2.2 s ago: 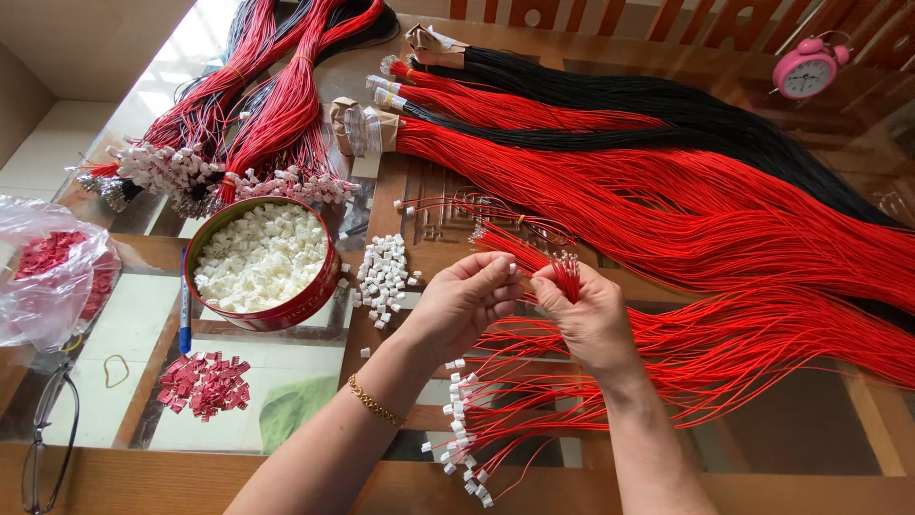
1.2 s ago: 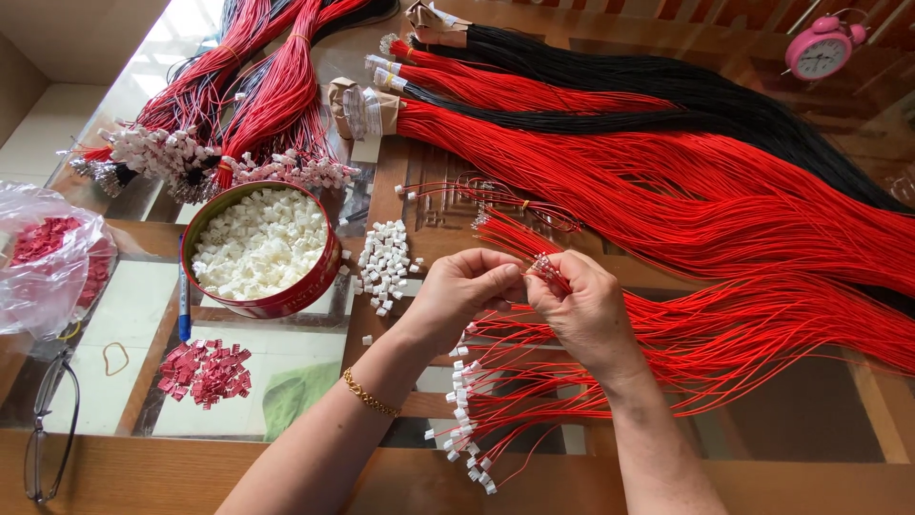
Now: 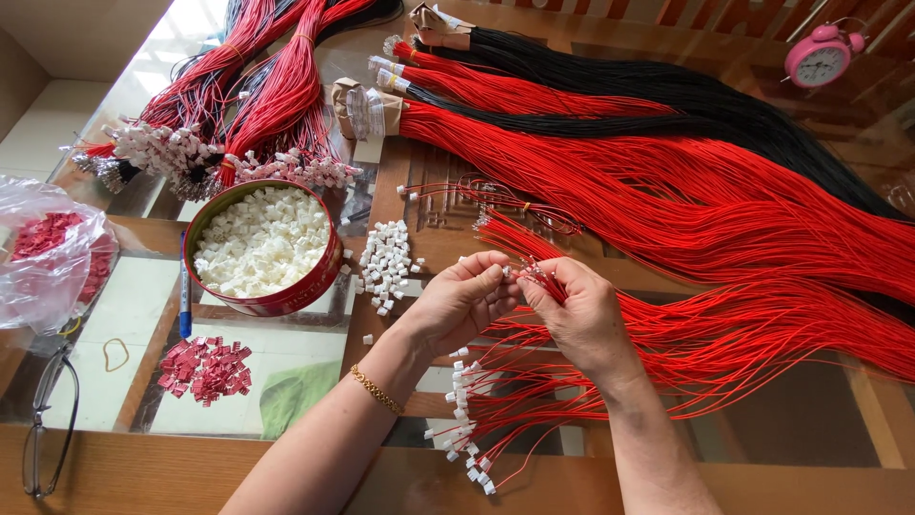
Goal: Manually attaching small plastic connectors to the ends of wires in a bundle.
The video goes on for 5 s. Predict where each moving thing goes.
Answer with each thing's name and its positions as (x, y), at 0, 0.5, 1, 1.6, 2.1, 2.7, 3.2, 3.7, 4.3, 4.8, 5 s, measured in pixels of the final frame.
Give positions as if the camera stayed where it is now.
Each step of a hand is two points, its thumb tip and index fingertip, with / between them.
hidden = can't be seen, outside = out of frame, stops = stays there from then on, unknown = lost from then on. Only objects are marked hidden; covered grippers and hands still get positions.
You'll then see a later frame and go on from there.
small bunch of red wires: (549, 285) (551, 281) (540, 285) (540, 296) (540, 287) (550, 283) (540, 292) (522, 293) (540, 285) (517, 292) (534, 301)
left hand: (495, 265)/(504, 256) (489, 312)/(500, 286) unknown
right hand: (516, 282)/(521, 283) (526, 280)/(523, 281) (517, 277)/(516, 283) (517, 289)/(516, 290) (518, 282)/(516, 282) (534, 272)/(521, 271) (527, 289)/(530, 259) (512, 293)/(514, 257) (525, 284)/(535, 240) (524, 311)/(564, 232) (517, 307)/(553, 224)

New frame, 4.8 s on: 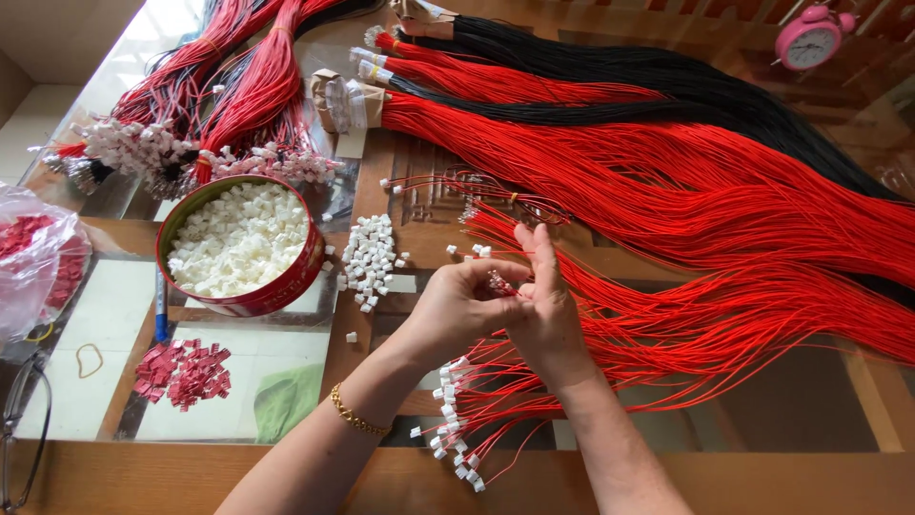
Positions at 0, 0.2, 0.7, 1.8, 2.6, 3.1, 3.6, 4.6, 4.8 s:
small bunch of red wires: (502, 286) (519, 295) (487, 288) (507, 283) (519, 252) (507, 254) (512, 253) (529, 254) (530, 256)
small white plastic connector: hidden hidden hidden hidden hidden (472, 254) (476, 256) (482, 260) (492, 262)
left hand: (533, 310)/(526, 279) (520, 292)/(520, 285) (490, 284)/(493, 289) (504, 291)/(498, 270) (419, 268)/(410, 251) (461, 264)/(464, 252) (491, 263)/(492, 255) (478, 264)/(483, 248) (482, 263)/(486, 250)
right hand: (510, 306)/(548, 223) (502, 301)/(537, 215) outside (510, 296)/(488, 265) (506, 263)/(504, 255) (494, 262)/(496, 269) (494, 261)/(495, 262) (503, 263)/(509, 275) (499, 267)/(505, 273)

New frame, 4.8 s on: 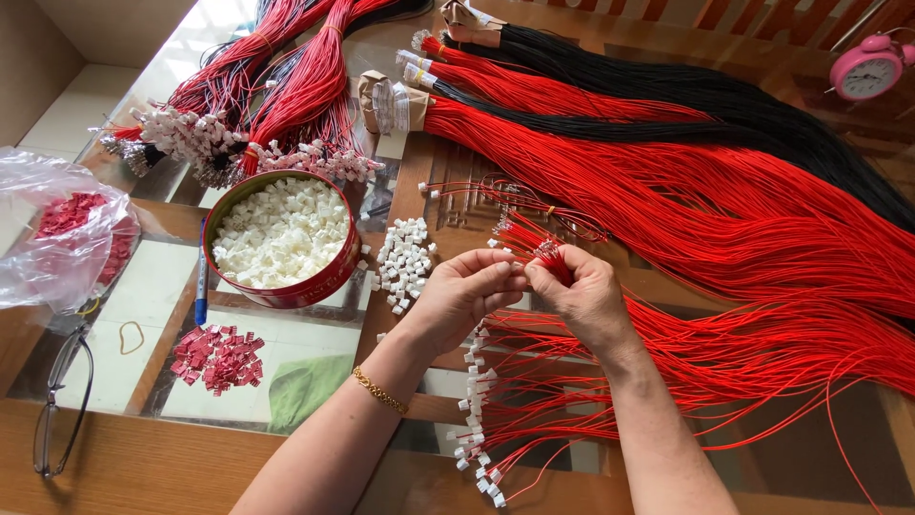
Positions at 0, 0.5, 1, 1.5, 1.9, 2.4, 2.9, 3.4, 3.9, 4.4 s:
small bunch of red wires: (555, 262) (552, 264) (551, 263) (539, 267) (589, 230) (551, 251) (533, 264) (537, 260) (543, 260) (547, 259)
small white plastic connector: (516, 265) (511, 266) (512, 266) (494, 290) (480, 310) (478, 313) hidden hidden hidden hidden
left hand: (507, 265)/(511, 253) (503, 266)/(513, 252) (502, 266)/(513, 253) (508, 268)/(514, 257) (482, 341)/(488, 338) (435, 250)/(431, 241) (512, 269)/(511, 265) (510, 265)/(515, 264) (508, 266)/(514, 259) (496, 260)/(509, 247)
right hand: (523, 270)/(529, 277) (523, 277)/(526, 273) (526, 277)/(529, 273) (518, 280)/(520, 277) (580, 231)/(563, 233) (539, 252)/(541, 257) (516, 275)/(523, 278) (514, 270)/(522, 271) (520, 266)/(527, 272) (520, 268)/(527, 277)

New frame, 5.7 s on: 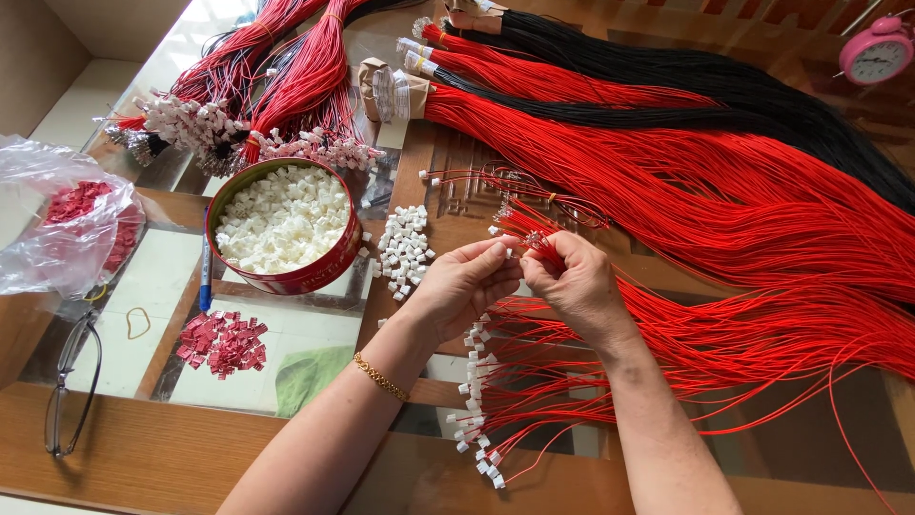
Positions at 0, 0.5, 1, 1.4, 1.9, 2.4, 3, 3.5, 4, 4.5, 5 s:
small bunch of red wires: (545, 250) (537, 253) (537, 254) (571, 227) (552, 244) (551, 249) (548, 252) (549, 252) (545, 252) (546, 242) (564, 236)
left hand: (501, 244)/(513, 238) (501, 246)/(507, 238) (511, 249)/(514, 244) (503, 289)/(504, 288) (428, 252)/(422, 250) (514, 252)/(516, 248) (500, 234)/(514, 231) (502, 236)/(512, 237) (509, 242)/(513, 238) (499, 270)/(499, 264) (398, 340)/(384, 319)
right hand: (521, 263)/(528, 261) (523, 261)/(529, 266) (518, 264)/(523, 266) (553, 234)/(541, 236) (535, 248)/(540, 246) (528, 261)/(533, 257) (524, 263)/(529, 262) (527, 264)/(530, 265) (523, 264)/(533, 268) (527, 246)/(521, 253) (552, 234)/(553, 232)

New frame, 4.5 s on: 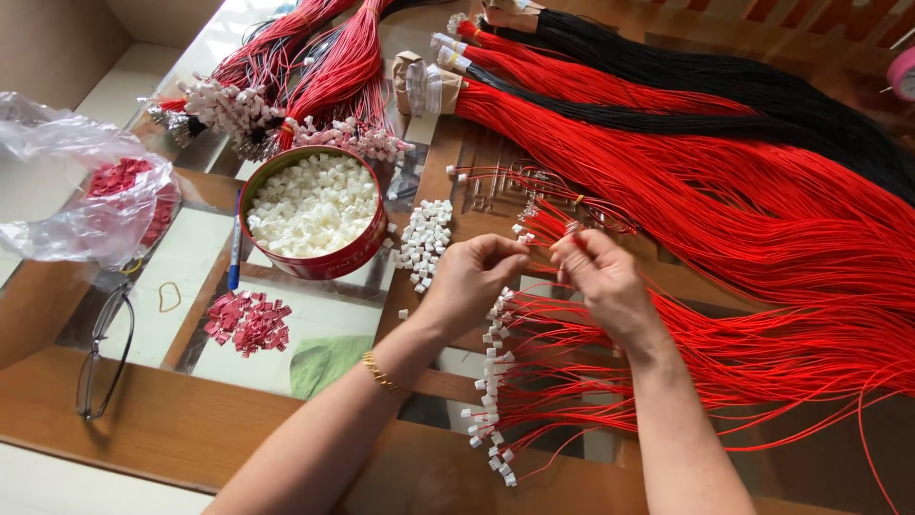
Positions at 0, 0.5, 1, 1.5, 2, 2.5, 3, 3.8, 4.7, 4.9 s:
small bunch of red wires: (575, 239) (594, 233) (568, 250) (574, 247) (578, 248) (577, 248) (570, 251) (587, 239) (570, 246) (571, 248)
small white plastic connector: (403, 313) hidden hidden hidden (537, 244) (536, 246) hidden hidden hidden hidden
left hand: (525, 265)/(526, 259) (418, 328)/(405, 307) (527, 257)/(533, 245) (533, 248)/(540, 242) (527, 242)/(537, 233) (530, 249)/(536, 232) (539, 255)/(543, 238) (435, 289)/(438, 270) (546, 247)/(545, 244) (540, 244)/(543, 247)
right hand: (555, 241)/(548, 248) (581, 231)/(582, 229) (550, 255)/(556, 258) (551, 251)/(554, 253) (551, 257)/(553, 257) (550, 258)/(553, 264) (549, 263)/(550, 267) (574, 243)/(573, 238) (557, 247)/(554, 257) (554, 253)/(554, 253)

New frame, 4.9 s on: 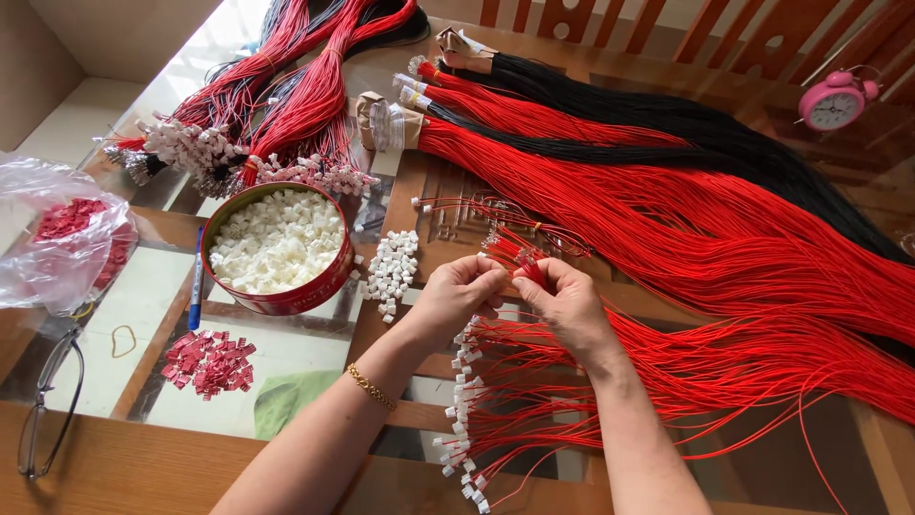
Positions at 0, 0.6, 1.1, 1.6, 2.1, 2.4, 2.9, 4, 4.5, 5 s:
small bunch of red wires: (532, 273) (538, 267) (538, 269) (530, 273) (579, 247) (539, 262) (540, 270) stops
small white plastic connector: hidden (504, 269) (504, 271) (489, 293) (471, 319) (471, 319) hidden hidden hidden hidden
left hand: (503, 271)/(507, 273) (495, 257)/(503, 260) (498, 259)/(503, 264) (506, 264)/(507, 264) (470, 335)/(468, 327) (393, 324)/(392, 310) (461, 277)/(467, 267) (495, 257)/(504, 257) (497, 261)/(502, 263) (498, 305)/(498, 301)
right hand: (516, 278)/(516, 278) (517, 272)/(517, 284) (515, 279)/(518, 286) (516, 279)/(512, 284) (568, 246)/(551, 250) (535, 256)/(537, 261) (518, 272)/(523, 270) (517, 274)/(519, 281) (516, 280)/(519, 281) (530, 266)/(516, 275)

